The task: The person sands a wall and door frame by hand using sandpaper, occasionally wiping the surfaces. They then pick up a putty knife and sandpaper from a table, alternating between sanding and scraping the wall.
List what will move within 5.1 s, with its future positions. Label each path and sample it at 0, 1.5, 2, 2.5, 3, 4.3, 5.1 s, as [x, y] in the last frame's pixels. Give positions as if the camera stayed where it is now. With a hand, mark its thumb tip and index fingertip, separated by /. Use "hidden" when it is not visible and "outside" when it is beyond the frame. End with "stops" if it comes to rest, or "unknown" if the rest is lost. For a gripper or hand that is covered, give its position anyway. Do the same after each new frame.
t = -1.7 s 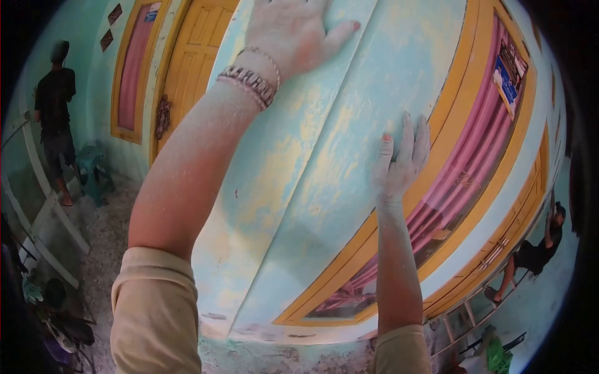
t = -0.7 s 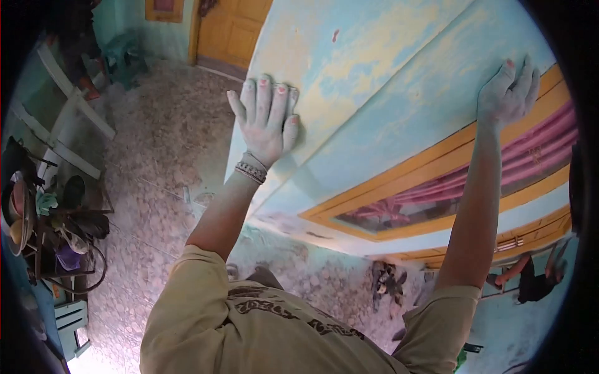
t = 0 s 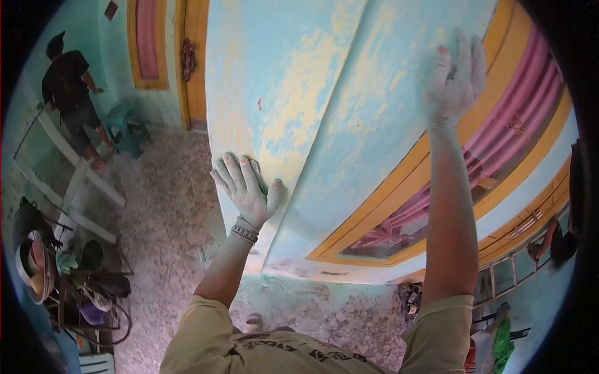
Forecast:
folded gray sandpaper: [247, 172] [275, 109] [276, 110] [275, 113] [274, 115] [275, 123] [274, 123]
left hand: [276, 182]/[239, 157] [293, 137]/[270, 99] [296, 138]/[269, 99] [300, 140]/[270, 102] [300, 141]/[270, 105] [296, 151]/[272, 113] [292, 147]/[275, 109]
right hand: [442, 47]/[458, 29] [445, 46]/[461, 29] [445, 45]/[462, 29] [447, 49]/[462, 30] [449, 47]/[465, 31] [453, 47]/[466, 31] [455, 49]/[468, 32]

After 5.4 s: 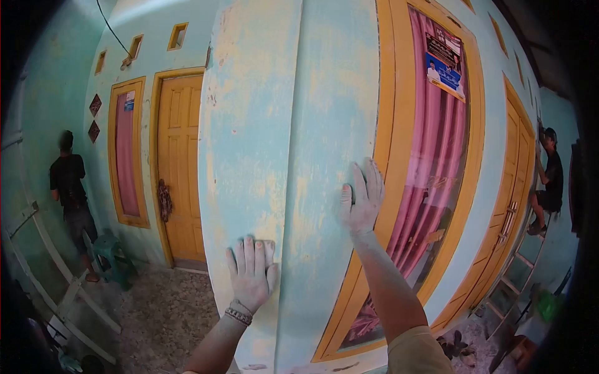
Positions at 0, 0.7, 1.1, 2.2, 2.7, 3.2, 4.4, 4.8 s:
folded gray sandpaper: [258, 254] [295, 132] [290, 210] [268, 99] hidden hidden hidden [459, 252]
left hand: [272, 266]/[255, 243] [323, 157]/[300, 103] [313, 213]/[286, 175] [273, 114]/[285, 86] [293, 270]/[285, 253] [273, 291]/[258, 279] [464, 254]/[466, 241] [461, 261]/[464, 249]
right hand: [348, 185]/[356, 166] [351, 186]/[357, 167] [351, 188]/[359, 166] [355, 195]/[367, 172] [326, 186]/[338, 161] [348, 211]/[363, 187] [451, 309]/[448, 308] [461, 313]/[459, 311]

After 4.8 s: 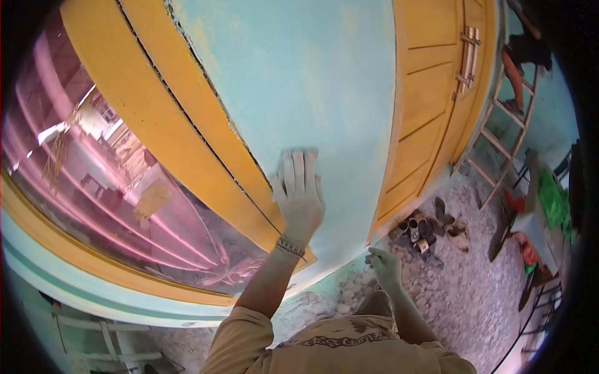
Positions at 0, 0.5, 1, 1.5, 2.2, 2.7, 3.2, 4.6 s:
folded gray sandpaper: [299, 165] [261, 38] [278, 103] [293, 160] hidden hidden hidden hidden
left hand: [317, 180]/[310, 155] [295, 42]/[248, 12] [308, 21]/outside [321, 169]/[273, 141] [315, 238]/[310, 223] [305, 267]/[303, 260] [306, 274]/[305, 269] [289, 278]/[289, 273]
right hand: [372, 257]/[370, 249] [392, 132]/[387, 124] [372, 126]/[371, 104] [290, 146]/[289, 113] [296, 174]/[288, 156] [282, 188]/[275, 172] [279, 186]/[272, 170] [208, 55]/[202, 14]

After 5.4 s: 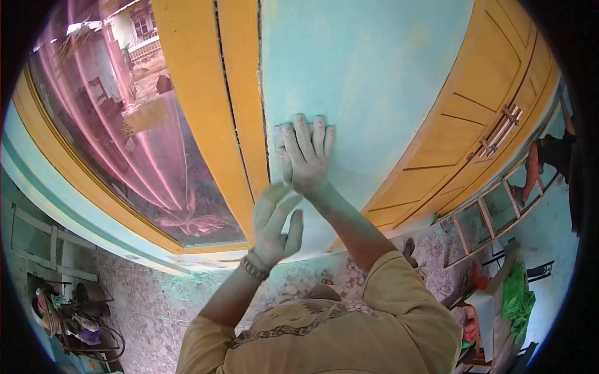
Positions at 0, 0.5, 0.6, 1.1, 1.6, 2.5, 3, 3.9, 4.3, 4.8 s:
folded gray sandpaper: [305, 138] [299, 140] [305, 131] [343, 75] outside [308, 129] [300, 188] hidden hidden [383, 159]
left hand: [297, 209]/[297, 193] [319, 151]/[303, 122] [327, 125]/[308, 94] [359, 91]/[327, 51] [408, 3]/outside [337, 133]/[302, 107] [321, 187]/[296, 171] outside [408, 125]/[391, 95] [397, 164]/[381, 147]
right hand: [280, 151]/[283, 127] [402, 141]/[411, 126] [406, 139]/[413, 122] [412, 139]/[418, 124] [411, 139]/[426, 121] [405, 148]/[424, 127] [416, 137]/[424, 117] [416, 136]/[420, 108] [427, 131]/[425, 105] [424, 133]/[423, 110]

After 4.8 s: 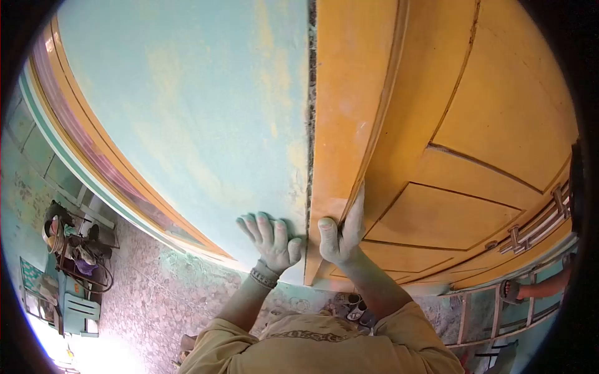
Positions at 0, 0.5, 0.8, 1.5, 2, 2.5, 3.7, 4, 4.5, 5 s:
folded gray sandpaper: [273, 232] [273, 183] [268, 82] outside outside [214, 161] hidden [89, 4] hidden hidden
left hand: [297, 243]/[279, 215] [320, 202]/[274, 153] [328, 97]/[263, 12] unknown
right hand: [326, 219]/[358, 176] [331, 218]/[354, 182] [342, 219]/[353, 183] [343, 224]/[352, 183] [342, 220]/[350, 181] [338, 210]/[369, 169] unknown

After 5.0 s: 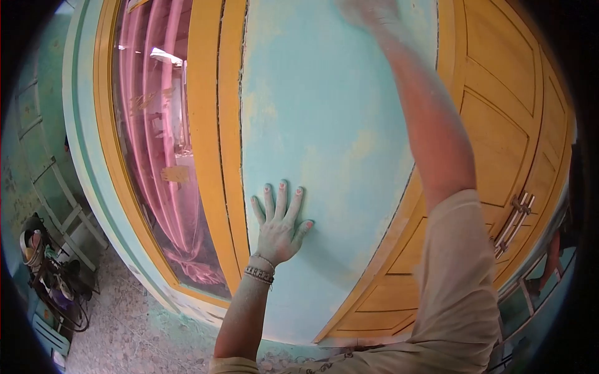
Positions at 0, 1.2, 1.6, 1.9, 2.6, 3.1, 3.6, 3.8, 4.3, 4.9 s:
folded gray sandpaper: hidden hidden hidden hidden [357, 200] [344, 199] [331, 197] [326, 196] hidden hidden
left hand: [311, 223]/[293, 189] [320, 255]/[288, 213] [313, 272]/[292, 233] [309, 292]/[302, 257] [320, 276]/[308, 243] [311, 281]/[301, 246] [309, 277]/[297, 252] [300, 282]/[288, 259] [265, 255]/[264, 229] [268, 258]/[269, 226]
right hand: outside [405, 50]/[414, 33] [387, 149]/[401, 125] [367, 200]/[380, 176] [339, 203]/[348, 178] [324, 118]/[332, 88] [314, 21]/outside [308, 211]/[312, 186] [279, 87]/[286, 59] [256, 100]/[266, 71]

